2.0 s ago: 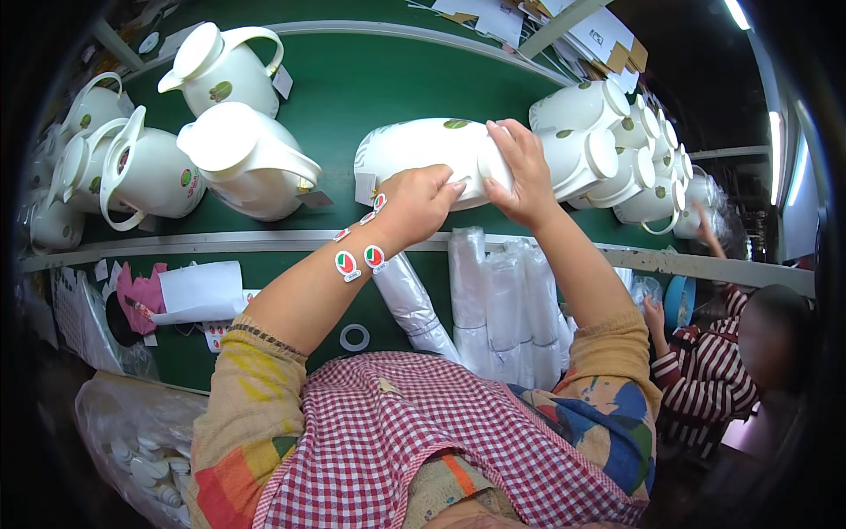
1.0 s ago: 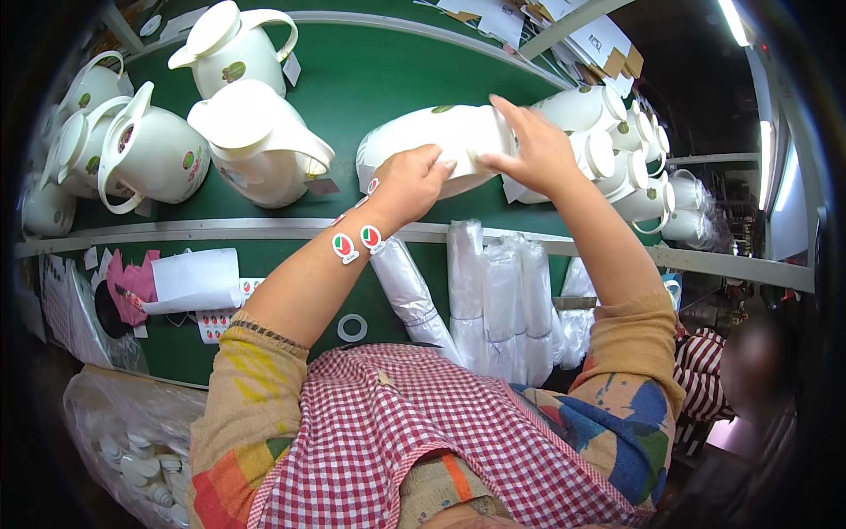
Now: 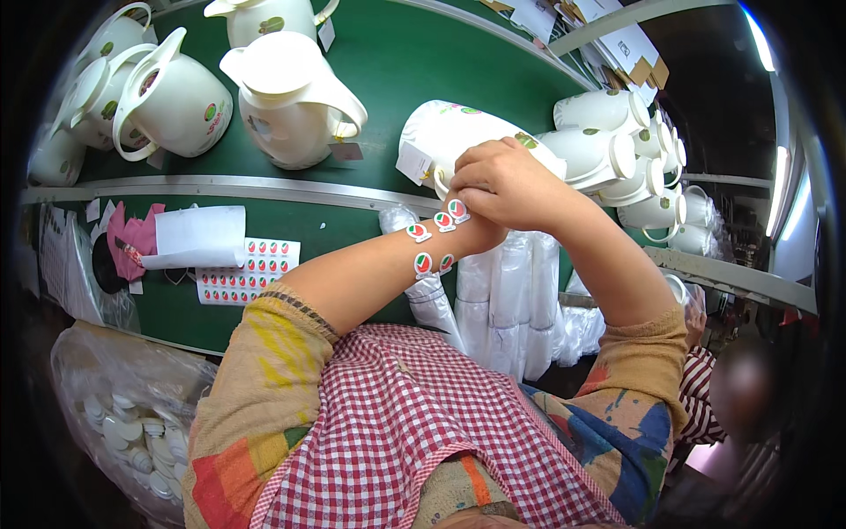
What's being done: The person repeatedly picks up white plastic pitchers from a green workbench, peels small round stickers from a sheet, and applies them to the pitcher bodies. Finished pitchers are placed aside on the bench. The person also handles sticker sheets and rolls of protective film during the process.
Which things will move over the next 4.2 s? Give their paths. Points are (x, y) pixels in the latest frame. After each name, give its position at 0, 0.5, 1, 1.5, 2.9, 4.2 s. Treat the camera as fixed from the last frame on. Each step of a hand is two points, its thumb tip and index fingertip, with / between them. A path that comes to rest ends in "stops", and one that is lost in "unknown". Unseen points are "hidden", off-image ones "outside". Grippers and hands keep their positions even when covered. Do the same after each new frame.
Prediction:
white plastic pitcher: (469, 143) (472, 143) (481, 122) (479, 128) (481, 131) (551, 76)
round red-green sticker: (457, 209) (460, 207) (537, 147) hidden (456, 172) hidden
left hand: (516, 207)/(510, 200) (521, 206)/(516, 196) (511, 141)/(503, 141) (500, 77)/(503, 84) (502, 72)/(505, 83) (358, 162)/(349, 132)
right hand: (471, 197)/(460, 194) (473, 204)/(464, 199) (550, 151)/(547, 143) (448, 220)/(446, 216) (457, 180)/(514, 141) (385, 122)/(389, 101)

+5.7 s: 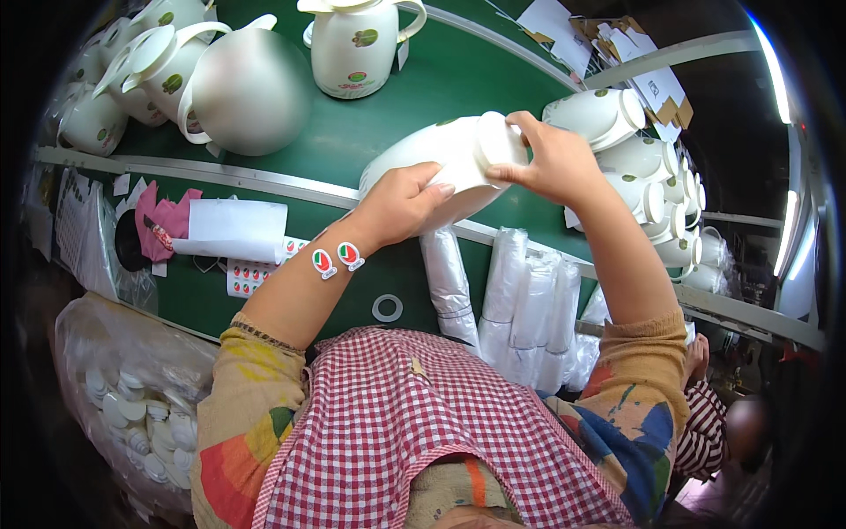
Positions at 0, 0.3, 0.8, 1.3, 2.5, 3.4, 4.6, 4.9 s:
white plastic pitcher: (443, 165) (453, 170) (446, 174) (441, 170) (469, 132) (478, 134) (587, 170) (587, 170)
white plastic pitcher: (354, 46) (354, 46) (354, 46) (354, 46) (354, 46) (354, 46) (378, 33) (433, 74)
round red-green sticker: (349, 254) (349, 254) (349, 254) (349, 254) (433, 211) (441, 177) hidden hidden
left hand: (449, 187)/(443, 197) (458, 200)/(457, 204) (451, 201)/(451, 203) (495, 184)/(482, 185) (493, 82)/(493, 85) (491, 84)/(492, 85) (458, 22)/(434, 14) (442, 95)/(443, 106)
right hand: (501, 179)/(511, 124) (508, 176)/(517, 116) (500, 192)/(507, 127) (495, 139)/(508, 106) (458, 204)/(459, 200) (458, 177)/(485, 148) (514, 258)/(517, 243) (525, 214)/(532, 191)

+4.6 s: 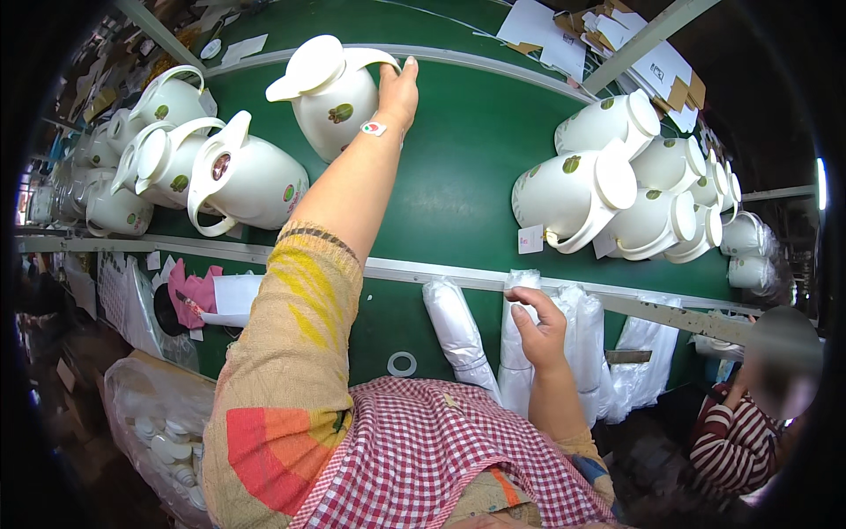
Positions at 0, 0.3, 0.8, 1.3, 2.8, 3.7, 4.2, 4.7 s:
white plastic pitcher: (333, 102) (384, 136) (405, 230) (403, 223) (412, 230) (452, 237) (421, 207) (429, 202)
round red-green sticker: hidden hidden hidden (356, 282) hidden (428, 330) (467, 267) (443, 251)
left hand: (414, 63)/(393, 60) (402, 154)/(410, 163) (424, 255)/(433, 258) (438, 257)/(447, 252) (416, 242)/(417, 251) (510, 311)/(514, 282) (422, 144)/(427, 151) (433, 135)/(436, 142)
right hand: (513, 308)/(513, 292) (506, 267)/(509, 242) (449, 231)/(442, 163) (449, 212)/(457, 152) (467, 225)/(455, 161) (430, 323)/(427, 320) (470, 264)/(473, 260) (448, 248)/(449, 246)

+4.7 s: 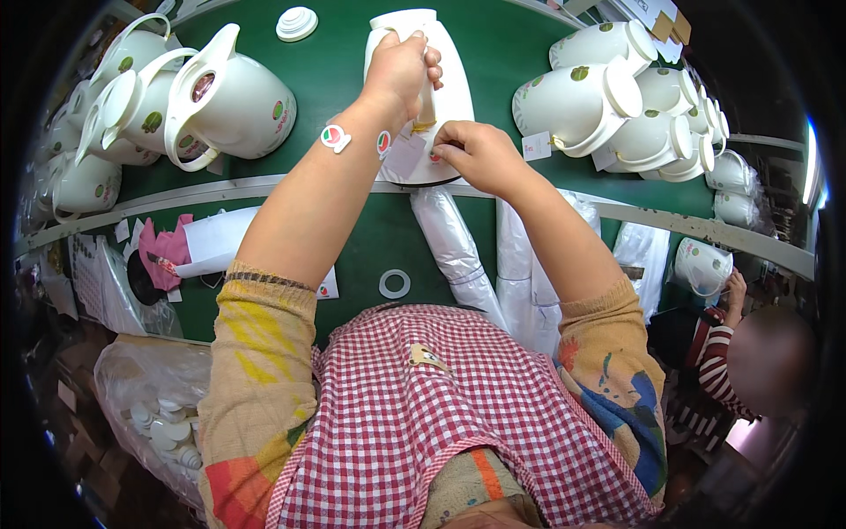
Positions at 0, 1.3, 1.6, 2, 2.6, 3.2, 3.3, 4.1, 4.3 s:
white plastic pitcher: (420, 99) (519, 3) (540, 29) stops
white plastic pitcher: (234, 106) (234, 106) (234, 106) (234, 106) (234, 106) (300, 118) (338, 145) (370, 171) (375, 169)
white round screw lid: (296, 24) (296, 24) (296, 24) (354, 17) (403, 203) (432, 153) (423, 130) (424, 139) (434, 140)
left hand: (422, 32)/(425, 40) (541, 50)/(542, 36) (456, 2)/outside (371, 30)/(338, 11) (387, 236)/(365, 164) (283, 143)/(291, 157) (316, 168)/(321, 187) (373, 206)/(373, 209) (368, 196)/(368, 211)
right hand: (442, 150)/(443, 149) (498, 218)/(499, 195) (504, 236)/(505, 213) (480, 221)/(478, 199) (434, 203)/(408, 154) (434, 195)/(457, 74) (426, 181)/(447, 59) (420, 167)/(409, 85) (426, 182)/(432, 98)

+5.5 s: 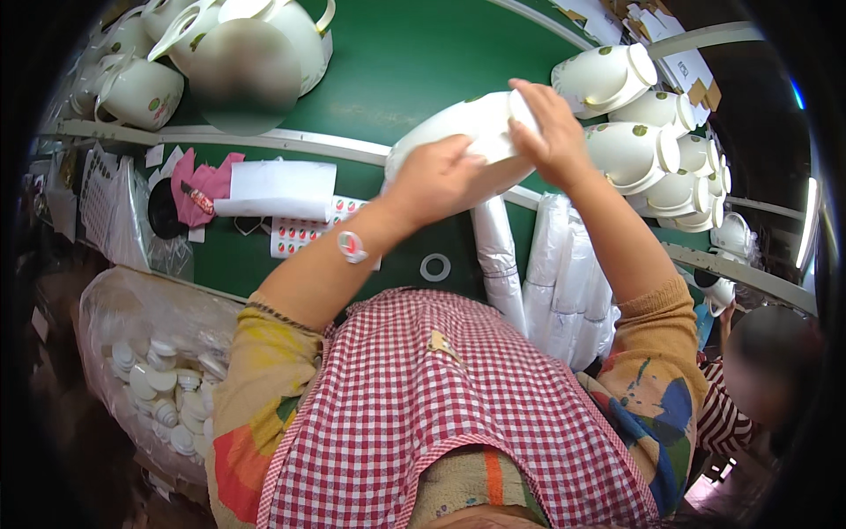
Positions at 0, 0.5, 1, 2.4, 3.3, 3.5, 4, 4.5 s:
white plastic pitcher: (460, 148) (473, 127) (476, 117) (491, 97) (587, 77) (583, 84) stops
white plastic pitcher: (271, 50) (271, 50) (271, 50) (271, 50) (271, 50) (271, 50) (282, 38) (413, 64)
white round screw lid: (524, 119) (498, 64) (495, 55) (498, 33) (599, 37) (609, 70) (612, 80) (612, 80)
round red-green sticker: hidden (418, 203) (427, 194) (468, 143) hidden hidden hidden hidden
left hand: (480, 158)/(476, 159) (482, 94)/(485, 109) (478, 80)/(483, 93) (498, 54)/(498, 60) (580, 107)/(579, 102) (577, 142)/(577, 135) outside (418, 91)/(425, 106)
right hand: (512, 127)/(518, 84) (448, 226)/(445, 202) (435, 197)/(435, 183) (473, 141)/(474, 139) (519, 208)/(536, 184) (531, 222)/(539, 201) (500, 224)/(500, 204) (455, 78)/(464, 13)

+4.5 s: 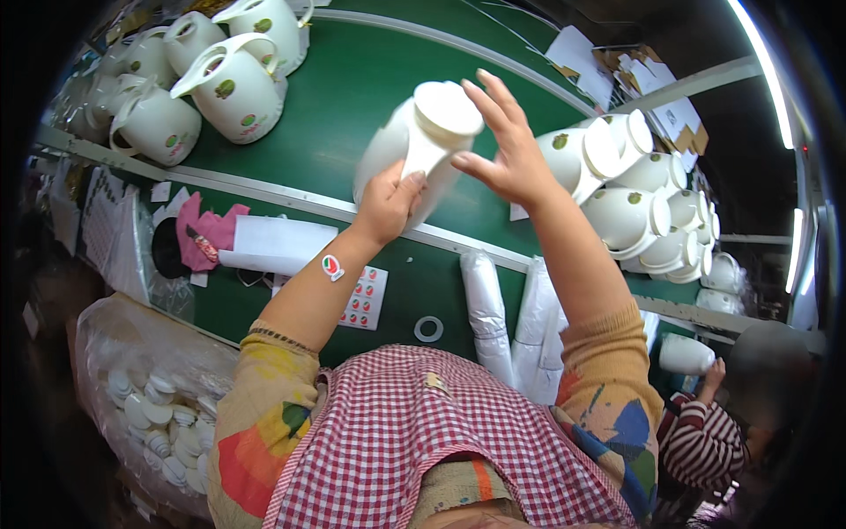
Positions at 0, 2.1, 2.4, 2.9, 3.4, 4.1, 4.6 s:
white plastic pitcher: (414, 152) (447, 184) (447, 185) (470, 201) (461, 187) (457, 164) (459, 165)
round red-green sticker: hidden hidden (380, 251) (428, 279) (445, 228) (461, 212) (455, 206)
left hand: (417, 171)/(423, 185) (463, 202)/(459, 214) (488, 210)/(483, 205) (512, 273)/(507, 261) (513, 216)/(506, 210) (464, 102)/(472, 108) (470, 105)/(476, 111)
right hand: (452, 163)/(464, 95) (488, 181)/(492, 129) (497, 159)/(505, 129) (432, 269)/(434, 266) (457, 229)/(453, 222) (465, 208)/(463, 209) (459, 206)/(462, 203)

